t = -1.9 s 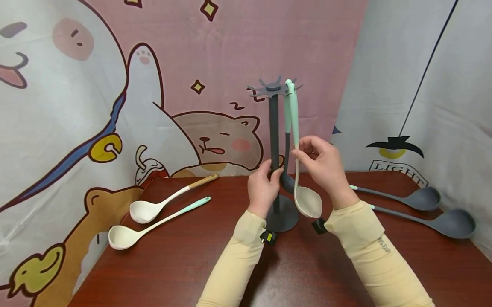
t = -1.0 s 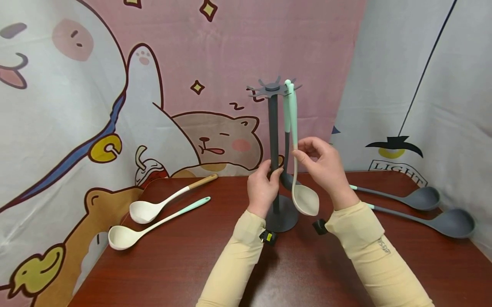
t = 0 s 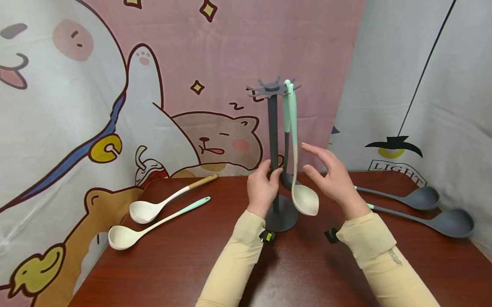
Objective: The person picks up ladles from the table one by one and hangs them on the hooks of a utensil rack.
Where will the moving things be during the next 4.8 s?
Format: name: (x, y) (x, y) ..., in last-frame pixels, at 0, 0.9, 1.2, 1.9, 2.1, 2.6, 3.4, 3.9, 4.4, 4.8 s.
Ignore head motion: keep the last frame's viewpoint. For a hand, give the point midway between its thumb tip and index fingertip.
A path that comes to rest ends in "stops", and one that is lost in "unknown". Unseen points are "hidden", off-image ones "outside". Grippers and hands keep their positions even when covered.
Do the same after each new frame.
right hand: (306, 156) (318, 171) (322, 176) (339, 183) (342, 185) (352, 186) (363, 189) unknown

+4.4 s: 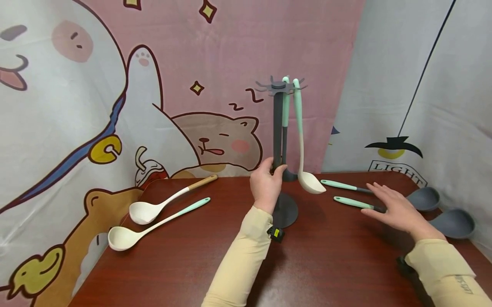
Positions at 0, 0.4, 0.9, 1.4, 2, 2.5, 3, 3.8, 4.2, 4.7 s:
grey ladle with mint handle: (374, 207) (374, 207) (374, 207) (374, 207) (399, 214) (398, 213) (393, 212) (371, 198) (361, 189) (354, 179)
right hand: (369, 198) (373, 204) (375, 210) (380, 213) (388, 215) (386, 214) (377, 210) (365, 195) (357, 186) (353, 175)

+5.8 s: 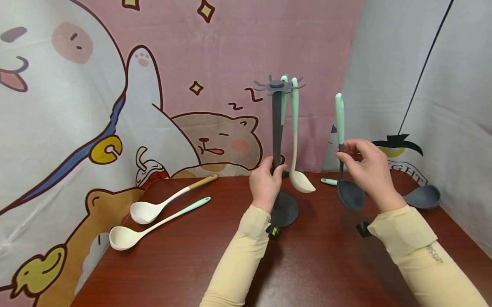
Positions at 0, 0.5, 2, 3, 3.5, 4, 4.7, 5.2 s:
grey ladle with mint handle: (341, 153) (332, 144) (314, 144) (305, 148) (301, 151) (297, 150) stops
right hand: (344, 152) (335, 146) (316, 145) (306, 148) (303, 149) (309, 151) (315, 167) (321, 177)

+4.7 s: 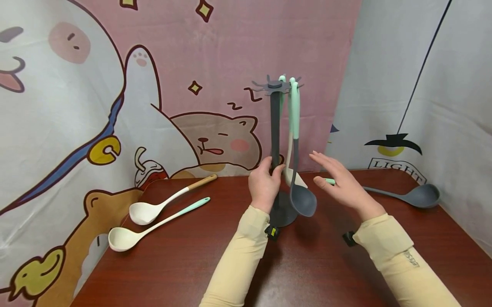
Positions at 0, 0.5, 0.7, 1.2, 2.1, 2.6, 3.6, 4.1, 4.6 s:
right hand: (314, 167) (320, 177) (324, 179) (333, 182) (349, 183) (357, 183) (364, 187) (368, 187) (376, 188)

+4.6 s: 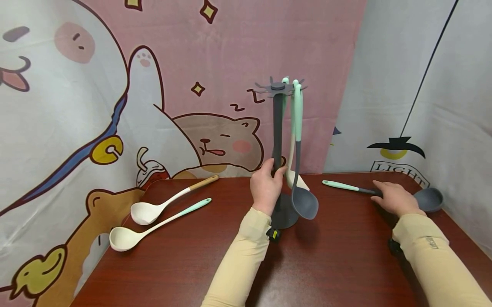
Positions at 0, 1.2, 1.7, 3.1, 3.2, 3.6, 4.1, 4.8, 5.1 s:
grey ladle with mint handle: (380, 194) (380, 197) (378, 197) (363, 188) (363, 188) (358, 182) (354, 175) (350, 164) (343, 159)
right hand: (378, 191) (385, 199) (381, 198) (364, 189) (364, 188) (363, 186) (359, 179) (353, 172) (346, 170)

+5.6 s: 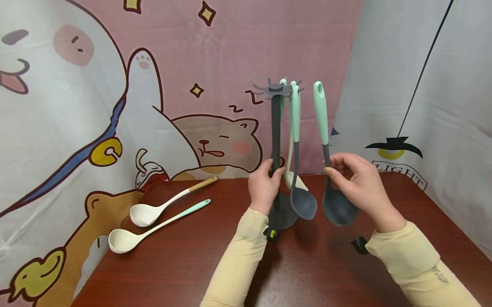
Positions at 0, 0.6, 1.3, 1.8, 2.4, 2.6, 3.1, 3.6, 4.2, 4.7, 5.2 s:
grey ladle with mint handle: (327, 155) (309, 161) (300, 167) (297, 166) stops
right hand: (330, 169) (314, 175) (304, 178) (301, 178) (316, 129) (317, 116) (315, 93) (311, 78) (301, 79) stops

